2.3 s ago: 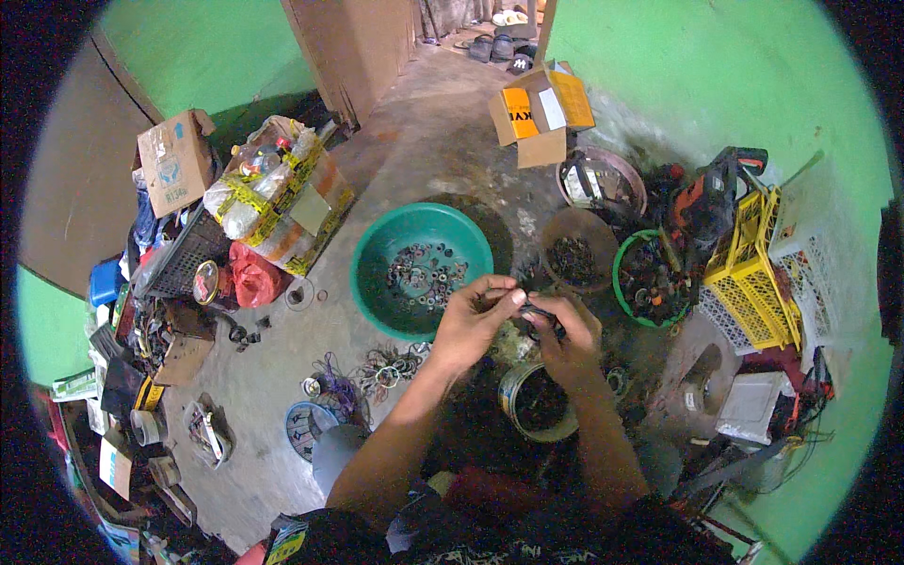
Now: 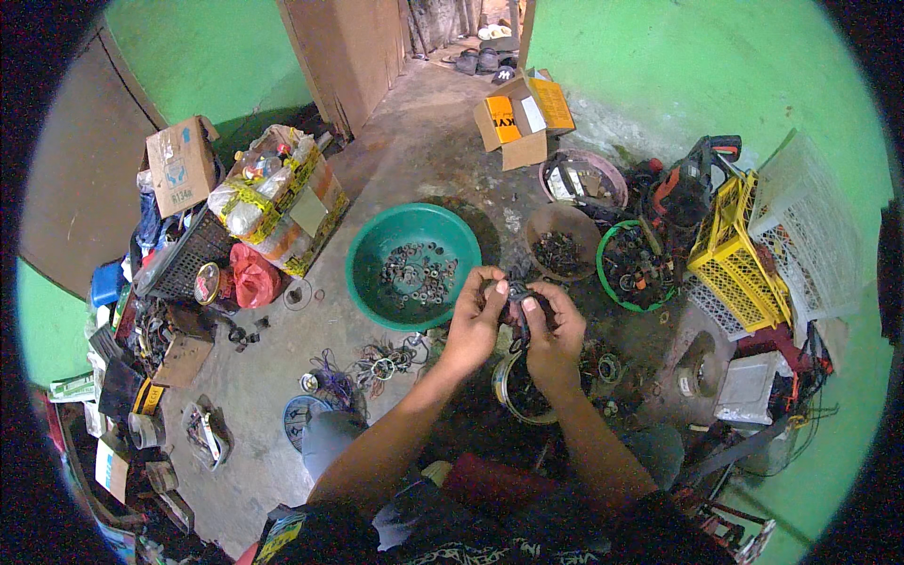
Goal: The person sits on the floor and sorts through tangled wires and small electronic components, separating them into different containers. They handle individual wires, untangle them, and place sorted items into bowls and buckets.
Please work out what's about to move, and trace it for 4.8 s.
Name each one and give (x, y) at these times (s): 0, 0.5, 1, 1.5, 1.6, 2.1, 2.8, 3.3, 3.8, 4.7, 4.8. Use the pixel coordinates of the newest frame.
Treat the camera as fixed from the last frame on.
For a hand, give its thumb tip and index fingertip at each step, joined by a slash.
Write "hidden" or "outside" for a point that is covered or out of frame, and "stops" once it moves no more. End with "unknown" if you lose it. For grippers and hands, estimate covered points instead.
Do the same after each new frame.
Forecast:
black cable bundle: (516, 307) (520, 296) (525, 304) (541, 314) (541, 313) (529, 311) (528, 315) (540, 324) (549, 312) (604, 341) (603, 344)
left hand: (505, 282)/(504, 280) (510, 287)/(505, 291) (516, 290)/(514, 284) (526, 294)/(519, 294) (529, 300)/(523, 298) (526, 304)/(526, 289) (523, 306)/(524, 299) (531, 311)/(530, 303) (544, 290)/(539, 289) (603, 327)/(601, 322) (603, 329)/(599, 323)
right hand: (524, 302)/(524, 292) (531, 309)/(534, 295) (544, 310)/(547, 294) (538, 322)/(549, 308) (540, 321)/(552, 311) (537, 311)/(545, 307) (534, 310)/(543, 305) (552, 307)/(557, 308) (589, 319)/(591, 317) (615, 332)/(611, 347) (614, 333)/(610, 348)

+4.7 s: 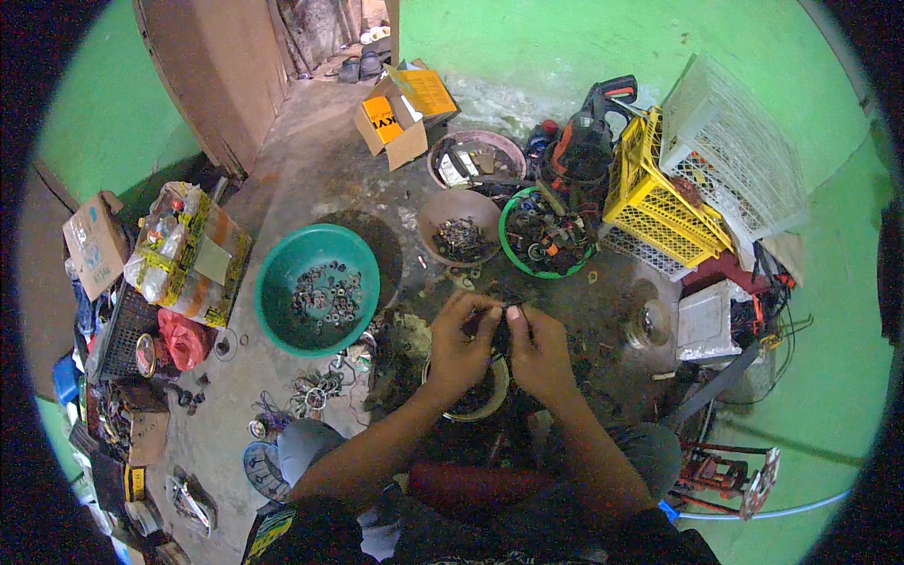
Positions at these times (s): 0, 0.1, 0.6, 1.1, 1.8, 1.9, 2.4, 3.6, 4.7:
black cable bundle: (501, 325) (501, 328) (493, 313) (486, 314) (482, 318) (479, 318) (439, 303) (467, 317) (490, 317)
left hand: (496, 310)/(493, 306) (498, 313)/(492, 306) (497, 317)/(485, 298) (483, 306)/(480, 291) (483, 313)/(475, 300) (479, 309)/(470, 298) (432, 284)/(428, 276) (467, 305)/(475, 288) (487, 305)/(496, 310)
right hand: (510, 312)/(513, 329) (509, 314)/(512, 330) (505, 304)/(504, 323) (500, 307)/(500, 327) (495, 310)/(495, 331) (490, 311)/(493, 330) (465, 322)/(481, 337) (544, 286)/(536, 287) (535, 283)/(535, 288)

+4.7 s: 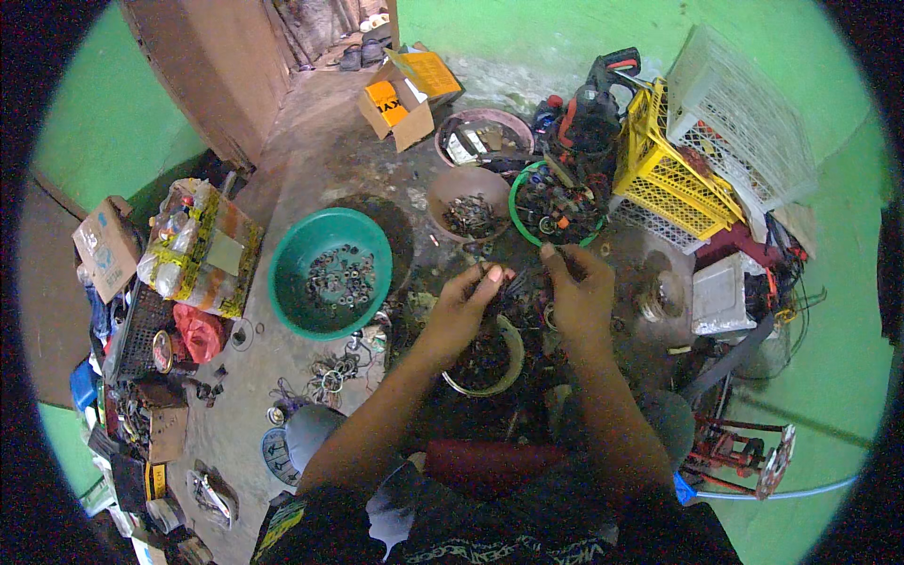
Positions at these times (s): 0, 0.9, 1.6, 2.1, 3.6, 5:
black cable bundle: (501, 287) (443, 298) (313, 364) (311, 414) hidden hidden
white bucket of metal scraps: (483, 356) (483, 356) (483, 356) (483, 356) (483, 356) (453, 319)
left hand: (498, 275)/(508, 280) (451, 304)/(456, 295) (324, 388)/(297, 370) (311, 438)/(283, 433) (369, 443)/(336, 420) (412, 325)/(411, 314)
right hand: (546, 251)/(546, 257) (456, 334)/(463, 287) (320, 370)/(316, 342) (310, 405)/(303, 389) (444, 388)/(442, 376) (474, 352)/(477, 355)

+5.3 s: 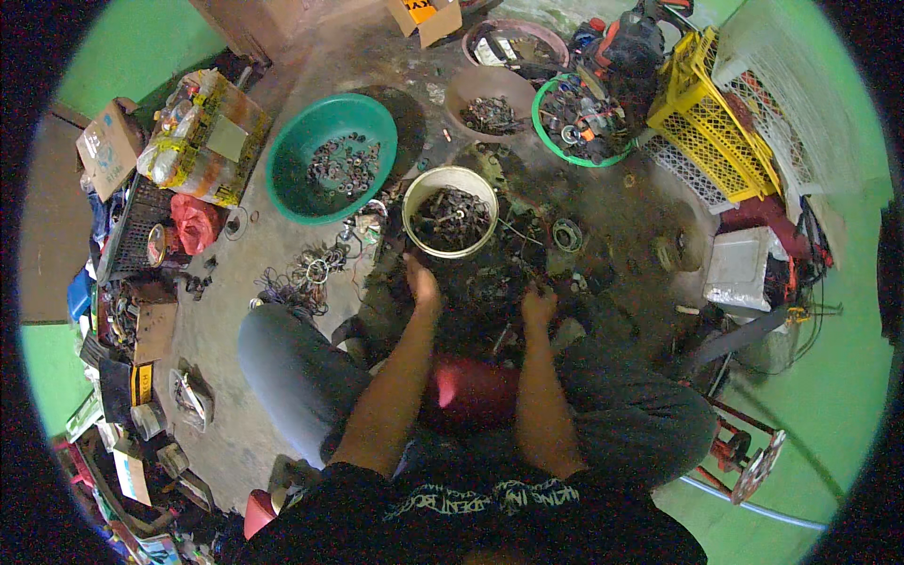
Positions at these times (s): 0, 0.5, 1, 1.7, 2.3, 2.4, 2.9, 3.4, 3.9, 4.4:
tangled red wire: hidden (537, 280) (537, 280) (537, 280) (533, 268) (534, 269) (526, 281) (613, 273) (602, 341) (501, 246)
left hand: (408, 246)/(419, 248) (481, 300)/(469, 288) (481, 304)/(471, 286) (486, 296)/(481, 273) (492, 296)/(484, 275) (492, 295)/(486, 275) (473, 280)/(457, 266) (470, 283)/(453, 270) (598, 241)/(596, 227) (450, 185)/(457, 193)
right hand: (526, 278)/(532, 279) (525, 292)/(536, 289) (494, 300)/(505, 296) (534, 264)/(556, 260) (532, 240)/(536, 239) (539, 240)/(542, 240) (520, 260)/(523, 267) (660, 215)/(657, 219) (641, 234)/(634, 242) (568, 261)/(566, 247)

